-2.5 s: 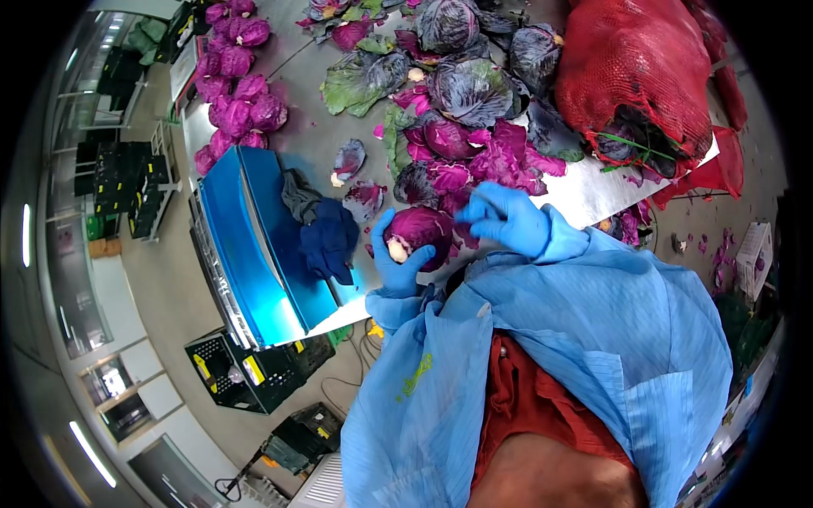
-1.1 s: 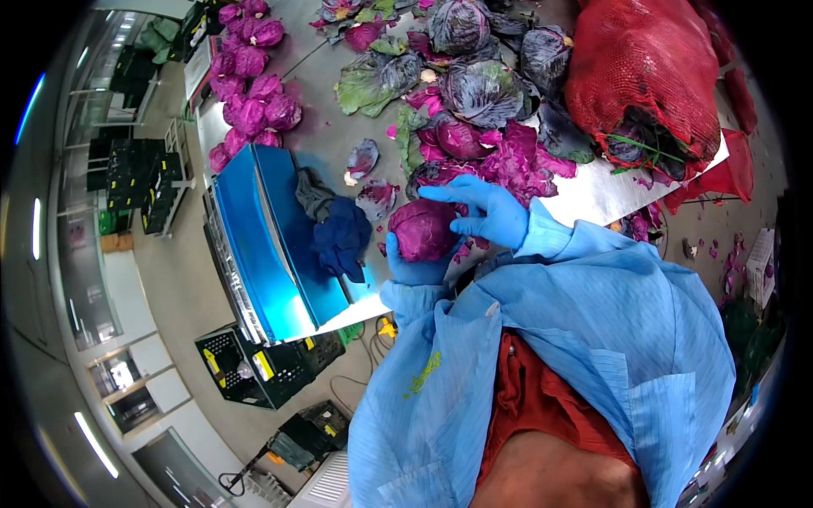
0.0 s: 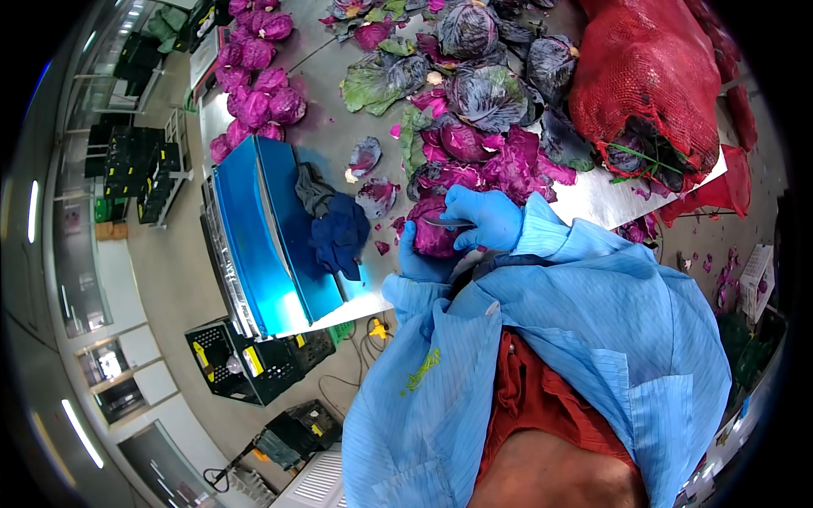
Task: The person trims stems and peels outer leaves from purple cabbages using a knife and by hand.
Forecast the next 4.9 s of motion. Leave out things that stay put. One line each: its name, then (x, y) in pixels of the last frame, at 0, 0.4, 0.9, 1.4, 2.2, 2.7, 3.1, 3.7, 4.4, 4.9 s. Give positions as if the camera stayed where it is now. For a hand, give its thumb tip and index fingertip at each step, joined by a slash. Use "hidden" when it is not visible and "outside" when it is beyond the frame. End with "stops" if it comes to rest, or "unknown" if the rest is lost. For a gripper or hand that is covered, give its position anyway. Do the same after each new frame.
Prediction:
purple cabbage head: (432, 229) (430, 224) (428, 220) (432, 218) (431, 219) (431, 221) (433, 220) (426, 218) (445, 203) (427, 220)
curved knife with wooden handle: (455, 225) (457, 258) (451, 222) (464, 235) (466, 227) (457, 224) (460, 241) (494, 180) (493, 201) (491, 211)
left hand: (407, 222)/(446, 205) (395, 222)/(429, 204) (405, 222)/(427, 204) (408, 220)/(433, 204) (404, 217)/(440, 201) (407, 218)/(435, 203) (406, 217)/(434, 202) (391, 218)/(428, 202) (441, 242)/(410, 211) (402, 242)/(402, 194)
right hand: (460, 248)/(449, 222) (469, 271)/(463, 258) (445, 241)/(429, 209) (450, 245)/(442, 233) (449, 230)/(435, 215) (445, 234)/(427, 213) (451, 243)/(429, 224) (479, 198)/(469, 157) (470, 179)/(488, 202) (458, 179)/(467, 221)

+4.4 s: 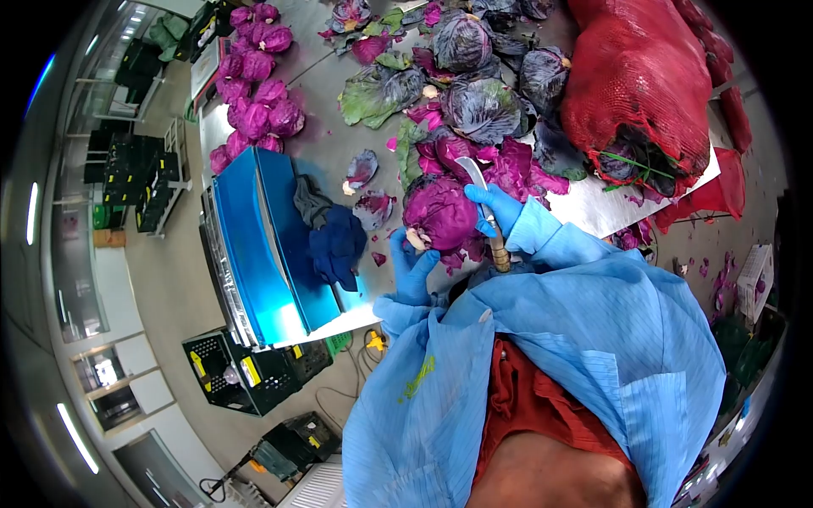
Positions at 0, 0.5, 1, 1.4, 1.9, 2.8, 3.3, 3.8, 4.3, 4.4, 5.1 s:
purple cabbage head: (440, 213) (422, 230) (418, 234) (433, 232) (436, 232) (437, 226) (440, 222) (438, 213) (436, 225) (438, 226) (432, 240)
curved knife with wooden handle: (486, 211) (485, 220) (495, 219) (461, 227) (457, 232) (459, 228) (461, 222) (457, 211) (449, 193) (448, 198) (461, 186)
left hand: (436, 251)/(406, 221) (397, 251)/(398, 205) (388, 234)/(408, 220) (442, 235)/(404, 226) (445, 238)/(405, 228) (449, 231)/(415, 218) (452, 224)/(415, 213) (449, 212)/(414, 209) (452, 229)/(416, 213) (455, 234)/(414, 215) unknown
right hand: (464, 190)/(481, 212) (452, 189)/(461, 230) (473, 203)/(460, 215) (459, 234)/(463, 235) (455, 240)/(462, 243) (461, 243)/(466, 235) (464, 228)/(470, 226) (459, 216)/(464, 212) (440, 208)/(454, 193) (440, 212)/(453, 205) (454, 200)/(464, 202)

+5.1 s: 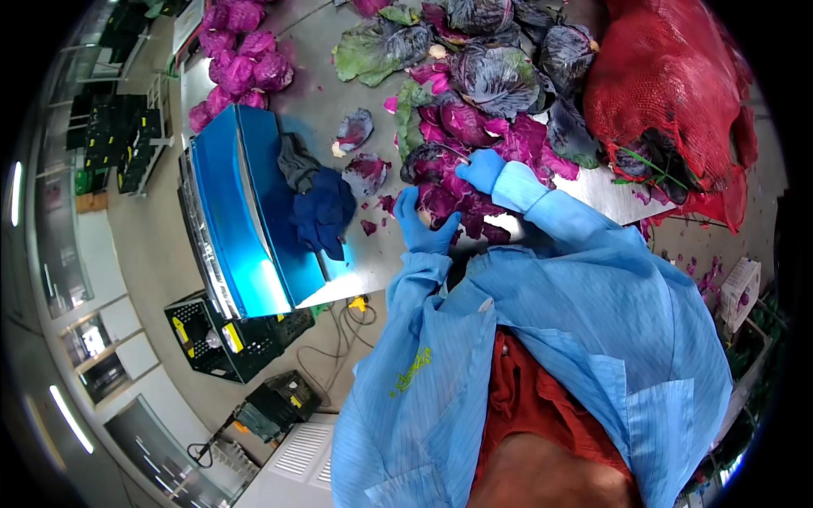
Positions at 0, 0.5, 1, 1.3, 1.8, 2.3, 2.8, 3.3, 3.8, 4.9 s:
purple cabbage head: (429, 216) (424, 227) (408, 233) (399, 233) (422, 239) (436, 238) (449, 240) (458, 244) (451, 239) (434, 220)
curved knife with wooden handle: (465, 159) (479, 179) (499, 164) (539, 147) (445, 233) (458, 232) (468, 235) (466, 238) hidden (447, 231)
large purple cabbage leaf: hidden (460, 195) (472, 184) (494, 155) (517, 146) stops
right hand: (457, 174)/(466, 176) (465, 185)/(475, 194) (492, 175)/(494, 182) (527, 155)/(539, 130) (442, 244)/(414, 229) (455, 245)/(439, 231) (466, 249)/(456, 230) (471, 253)/(464, 235) (472, 246)/(464, 236) (452, 249)/(431, 217)

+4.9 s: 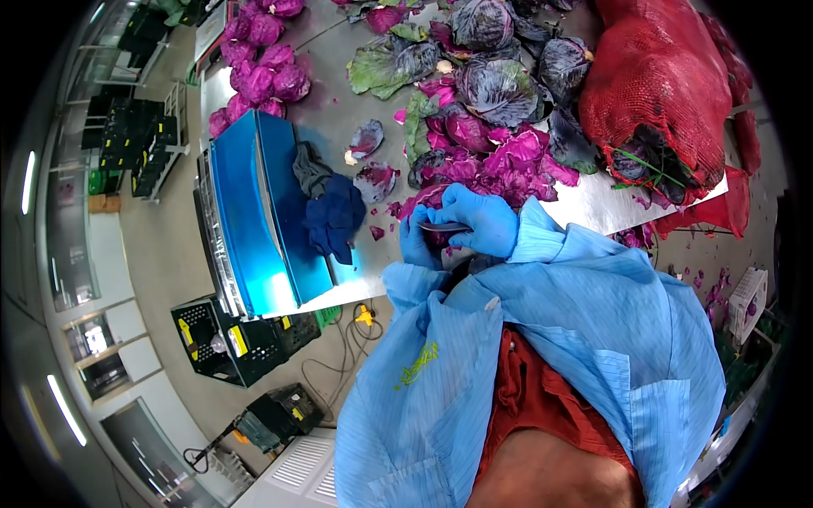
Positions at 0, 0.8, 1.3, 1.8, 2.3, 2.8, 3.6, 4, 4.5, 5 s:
purple cabbage head: (438, 220) (447, 213) (447, 216) (452, 212) (455, 211) (443, 212) (449, 233) (456, 237) (456, 233) (467, 235)
curved knife with wooden handle: (450, 227) (478, 241) (475, 211) (471, 247) (498, 201) (523, 155) (473, 210) (469, 231) (495, 174) (487, 198)
left hand: (413, 213)/(421, 209) (409, 203)/(443, 192) (411, 204)/(446, 192) (419, 203)/(461, 200) (421, 198)/(462, 195) (406, 203)/(439, 189) (448, 236)/(429, 208) (456, 241)/(440, 213) (461, 260)/(440, 203) (479, 265)/(446, 204)
right hand: (454, 244)/(435, 214) (468, 243)/(471, 232) (465, 228)/(448, 190) (474, 239)/(438, 224) (478, 208)/(461, 203) (495, 169)/(492, 145) (465, 224)/(445, 200) (466, 225)/(461, 213) (485, 184)/(473, 153) (472, 223)/(467, 208)

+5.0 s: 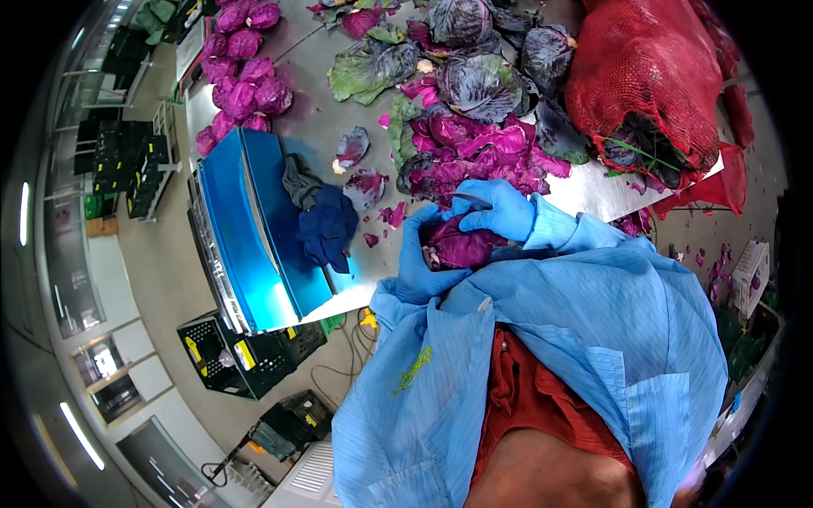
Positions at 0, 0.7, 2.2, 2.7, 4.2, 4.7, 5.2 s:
purple cabbage head: (457, 241) (458, 243) (458, 247) (449, 250) (460, 239) (450, 240) (427, 244)
curved knife with wooden handle: (475, 202) hidden hidden (510, 209) (478, 190) (487, 187) (504, 174)
left hand: (471, 271)/(434, 211) (473, 269)/(448, 217) (462, 280)/(439, 223) (451, 278)/(427, 225) (464, 249)/(447, 211) (453, 254)/(429, 212) (410, 264)/(410, 215)
right hand: (461, 228)/(455, 213) (510, 240)/(503, 229) (477, 230)/(462, 223) (501, 221)/(485, 219) (467, 196)/(468, 194) (473, 210)/(463, 179) (492, 182)/(484, 168)

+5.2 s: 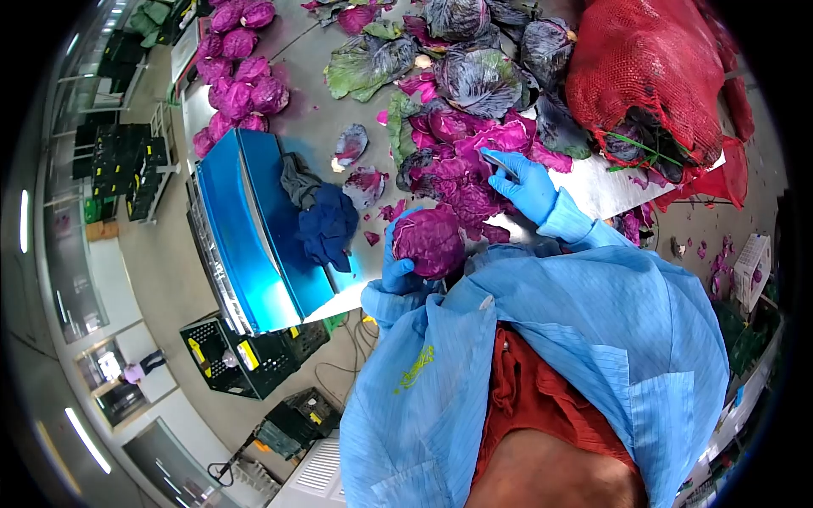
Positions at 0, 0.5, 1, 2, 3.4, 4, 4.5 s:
purple cabbage head: (428, 243) (451, 247) (460, 247) (454, 254) (467, 235) (502, 221) (504, 220)
curved knife with wooden handle: (506, 170) (457, 217) (470, 214) (438, 210) (478, 177) (534, 173) (535, 166)
left hand: (411, 264)/(411, 214) (454, 270)/(433, 212) (463, 276)/(449, 221) (463, 276)/(435, 237) (481, 249)/(458, 201) (504, 237)/(484, 190) (504, 230)/(493, 188)
right hand: (493, 179)/(485, 164) (450, 233)/(429, 211) (460, 230)/(457, 222) (449, 243)/(445, 241) (459, 214)/(457, 211) (497, 173)/(494, 174) (521, 203)/(495, 149)

